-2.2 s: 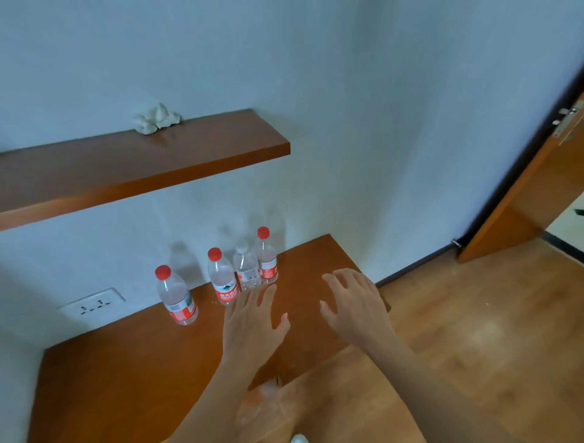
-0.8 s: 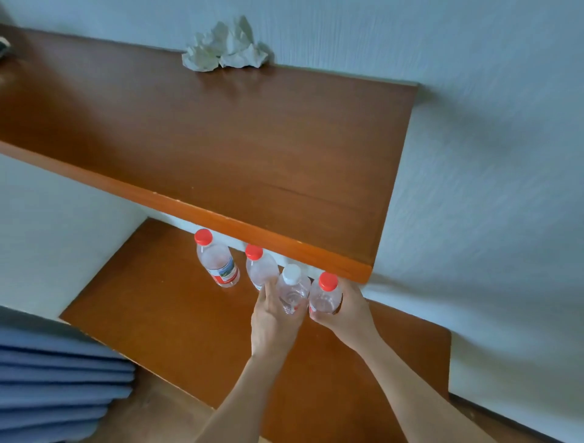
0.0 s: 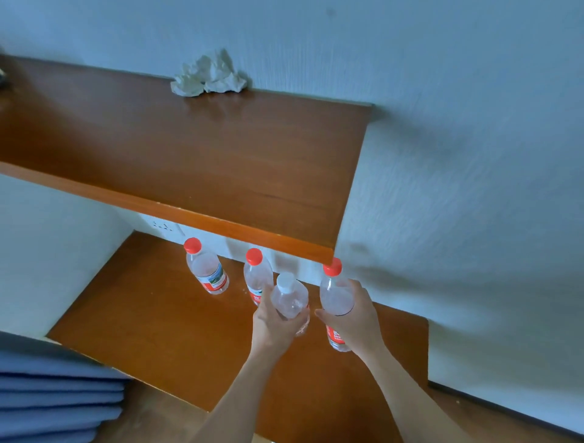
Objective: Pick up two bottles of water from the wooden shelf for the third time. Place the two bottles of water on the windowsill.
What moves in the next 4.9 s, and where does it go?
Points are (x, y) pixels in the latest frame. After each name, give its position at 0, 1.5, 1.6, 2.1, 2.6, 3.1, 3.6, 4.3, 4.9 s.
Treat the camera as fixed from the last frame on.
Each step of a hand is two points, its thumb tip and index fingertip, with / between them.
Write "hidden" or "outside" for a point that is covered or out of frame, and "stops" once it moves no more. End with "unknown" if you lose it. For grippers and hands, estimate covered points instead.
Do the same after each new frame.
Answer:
clear water bottle with white cap: (290, 302) outside outside hidden hidden hidden hidden hidden hidden
water bottle with red cap and label: (337, 304) outside outside outside hidden hidden hidden hidden hidden
left hand: (310, 308)/(279, 285) outside outside unknown
right hand: (315, 313)/(336, 283) outside outside unknown

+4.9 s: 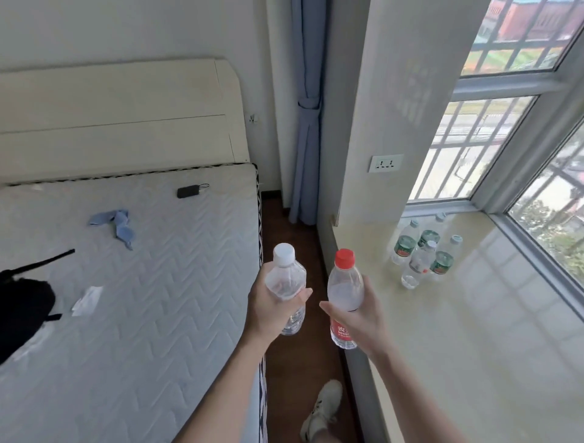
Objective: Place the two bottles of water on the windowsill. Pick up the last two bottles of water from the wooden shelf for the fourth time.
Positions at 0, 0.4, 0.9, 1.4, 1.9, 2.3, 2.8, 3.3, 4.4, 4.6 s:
clear water bottle with white cap: (287, 288) (346, 194) (448, 202) (490, 248) (480, 274) (479, 280) (471, 286) (491, 264) stops
water bottle with red cap and label: (345, 298) (379, 212) (483, 228) (515, 295) (488, 308) (477, 313) (469, 319) (479, 301) hidden hidden
left hand: (310, 293)/(289, 269) (358, 210)/(346, 191) (453, 226)/(452, 207) (488, 272)/(485, 263) (479, 296)/(478, 282) (475, 304)/(482, 287) (453, 305)/(458, 284) (442, 295)/(460, 283) outside outside
right hand: (322, 306)/(340, 280) (361, 216)/(378, 204) (457, 226)/(482, 230) (486, 291)/(516, 296) (466, 301)/(485, 310) (454, 308)/(479, 312) (447, 319)/(483, 323) (484, 325)/(512, 319) outside outside

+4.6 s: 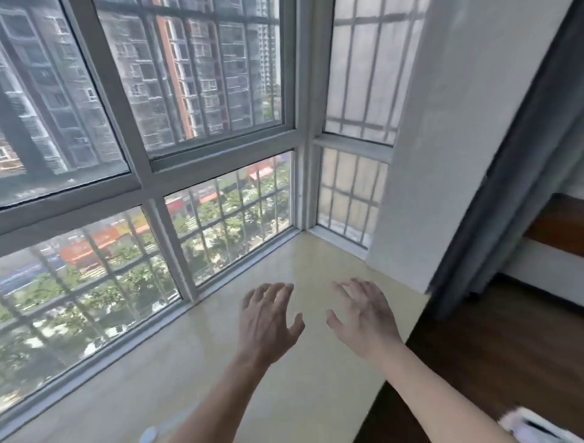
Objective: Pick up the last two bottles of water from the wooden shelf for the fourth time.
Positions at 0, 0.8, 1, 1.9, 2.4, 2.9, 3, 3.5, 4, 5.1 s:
left hand: (302, 315)/(290, 288) (489, 329)/(481, 300) (520, 307)/(512, 282) outside/(583, 228) outside outside outside outside outside outside
right hand: (331, 312)/(336, 292) (519, 344)/(529, 329) (543, 325)/(554, 311) outside outside outside outside outside outside outside

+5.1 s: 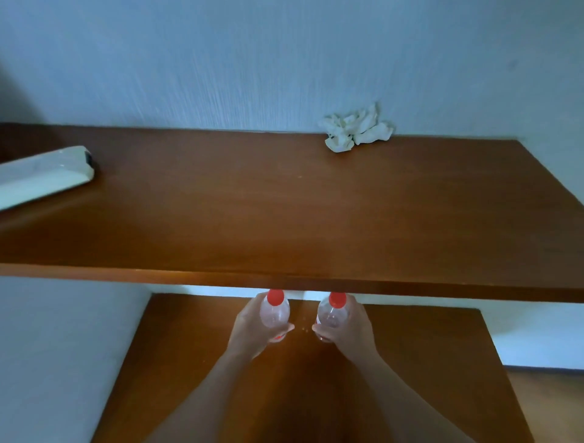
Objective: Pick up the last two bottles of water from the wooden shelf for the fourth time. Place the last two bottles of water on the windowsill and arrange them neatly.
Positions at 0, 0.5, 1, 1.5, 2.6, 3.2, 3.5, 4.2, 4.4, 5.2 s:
water bottle with red cap and label: (275, 315) (279, 317) (264, 309) outside hidden hidden hidden hidden hidden hidden
water bottle with red cap and label: (332, 316) (345, 320) (332, 310) (211, 414) hidden hidden hidden hidden hidden hidden
left hand: (298, 328)/(274, 299) (308, 311)/(271, 281) (292, 301)/(261, 276) outside unknown
right hand: (309, 331)/(332, 305) (319, 305)/(342, 287) (301, 298)/(328, 266) (169, 439)/(189, 353) unknown

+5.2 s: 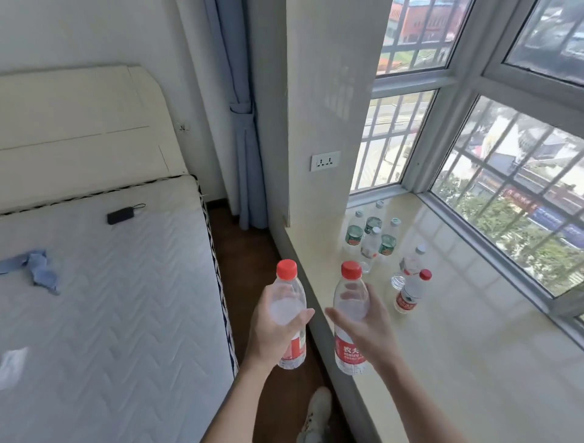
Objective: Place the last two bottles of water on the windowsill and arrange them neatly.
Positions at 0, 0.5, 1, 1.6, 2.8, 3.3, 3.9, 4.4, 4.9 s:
water bottle with red cap and label: (288, 314) (334, 236) (370, 238) (367, 257) (371, 275) stops
water bottle with red cap and label: (350, 318) (380, 248) (407, 259) (389, 288) (388, 296) stops
left hand: (312, 314)/(292, 295) (353, 239)/(343, 225) (383, 244)/(379, 230) (372, 264)/(376, 250) (369, 282)/(378, 264) (350, 253)/(363, 237) (367, 218)/(378, 209) (388, 221)/(400, 215) (394, 232)/(399, 223)
right hand: (325, 310)/(344, 288) (361, 242)/(378, 231) (391, 247)/(411, 246) (373, 276)/(393, 279) (371, 288)/(399, 288) (394, 298)/(428, 286) (416, 253)/(431, 245) (416, 242)/(430, 244) (412, 251)/(426, 258)

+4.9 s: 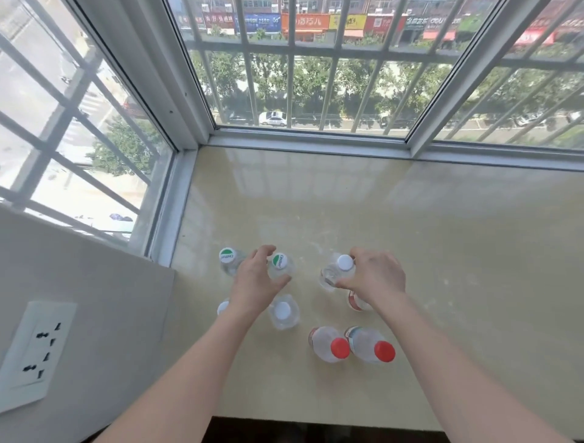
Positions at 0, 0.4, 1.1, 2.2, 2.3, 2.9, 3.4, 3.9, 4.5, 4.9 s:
clear water bottle with white cap: (336, 272) (332, 268) (321, 260) (322, 270) stops
water bottle with red cap and label: (359, 301) (359, 301) (359, 301) (359, 301) (359, 301) (359, 301) (359, 301) (359, 301) (359, 301) (373, 292)
water bottle with red cap and label: (328, 343) (328, 343) (328, 343) (328, 343) (328, 343) (328, 343) (330, 324) (329, 320) stops
water bottle with red cap and label: (369, 345) (369, 345) (369, 345) (369, 345) (369, 345) (369, 345) (365, 329) (363, 321) stops
water bottle with green label and green-white cap: (279, 268) (283, 266) (285, 255) (284, 264) stops
left hand: (289, 277)/(274, 251) (293, 279)/(280, 253) (292, 268)/(284, 246) (286, 280)/(259, 247) (276, 287)/(255, 258) (336, 376)/(305, 332) (340, 340)/(328, 314) (340, 336)/(327, 313) (336, 349)/(309, 323) (334, 361)/(302, 336)
right hand: (337, 277)/(355, 266) (327, 280)/(336, 259) (316, 276)/(319, 246) (326, 295)/(343, 255) (337, 306)/(350, 265) (363, 381)/(378, 338) (348, 342)/(359, 324) (347, 334)/(356, 320) (384, 332)/(392, 299) (373, 315)/(371, 272)

